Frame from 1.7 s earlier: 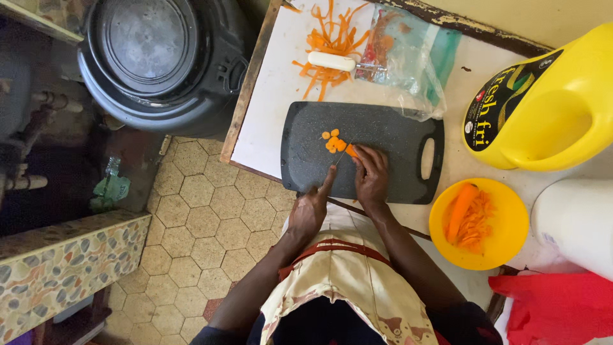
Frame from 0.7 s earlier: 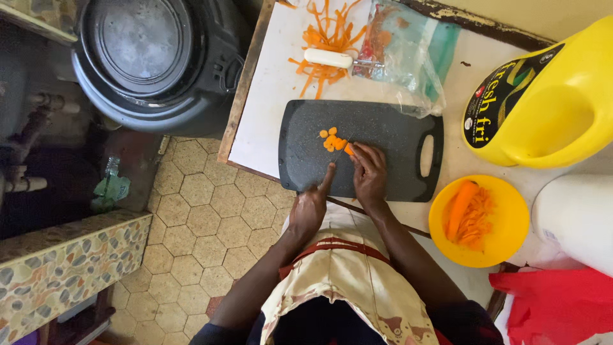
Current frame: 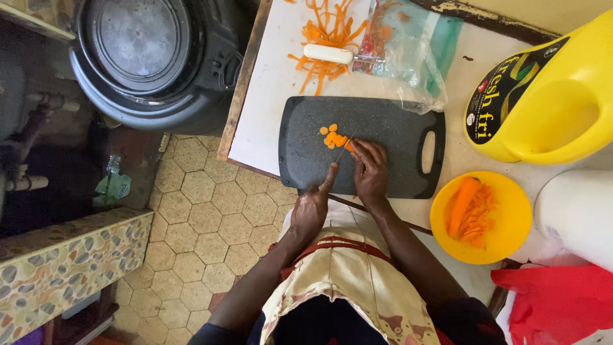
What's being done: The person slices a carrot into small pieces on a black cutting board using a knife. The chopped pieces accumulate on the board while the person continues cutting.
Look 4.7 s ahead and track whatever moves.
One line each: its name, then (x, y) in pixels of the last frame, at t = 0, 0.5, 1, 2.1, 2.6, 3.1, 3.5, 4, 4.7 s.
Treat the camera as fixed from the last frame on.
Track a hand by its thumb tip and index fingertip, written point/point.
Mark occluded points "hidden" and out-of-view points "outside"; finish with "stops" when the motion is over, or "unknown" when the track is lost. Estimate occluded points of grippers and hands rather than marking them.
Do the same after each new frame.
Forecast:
kitchen knife: (336, 162) (335, 160) (328, 160) (315, 161) stops
left hand: (323, 195)/(336, 167) (320, 195)/(333, 166) (321, 189)/(328, 162) (312, 190)/(315, 164) stops
right hand: (355, 154)/(351, 143) (353, 154)/(352, 143) (354, 153)/(351, 142) (350, 154)/(353, 141) (336, 150)/(347, 129) (336, 144)/(341, 131) (339, 146)/(345, 131) (332, 148)/(341, 129) (337, 146)/(347, 126)

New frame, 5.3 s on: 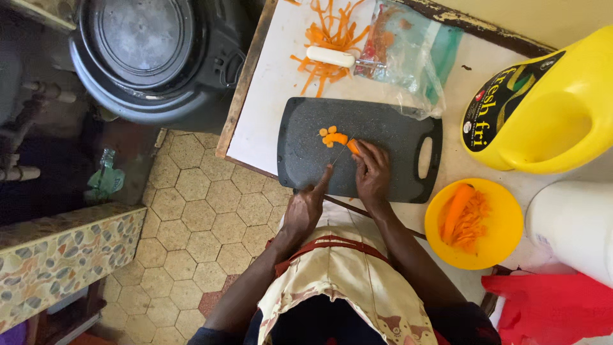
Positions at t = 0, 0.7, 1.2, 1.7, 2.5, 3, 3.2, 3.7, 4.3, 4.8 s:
kitchen knife: (332, 163) (334, 165) (335, 164) (336, 165) (337, 162) (336, 165) (337, 165) (323, 168) (315, 171) (329, 179)
left hand: (321, 193)/(331, 168) (321, 196)/(333, 170) (319, 195)/(333, 168) (320, 198)/(334, 171) (322, 197)/(335, 170) (322, 197)/(335, 172) (321, 195)/(335, 169) (315, 199)/(321, 173) (311, 200)/(315, 176) (326, 188)/(319, 198)
right hand: (354, 155)/(354, 143) (352, 158)/(349, 146) (353, 158)/(350, 146) (353, 158)/(350, 147) (353, 157)/(351, 147) (353, 157)/(351, 147) (352, 158)/(351, 148) (351, 157)/(351, 146) (338, 147)/(341, 133) (354, 154)/(356, 145)

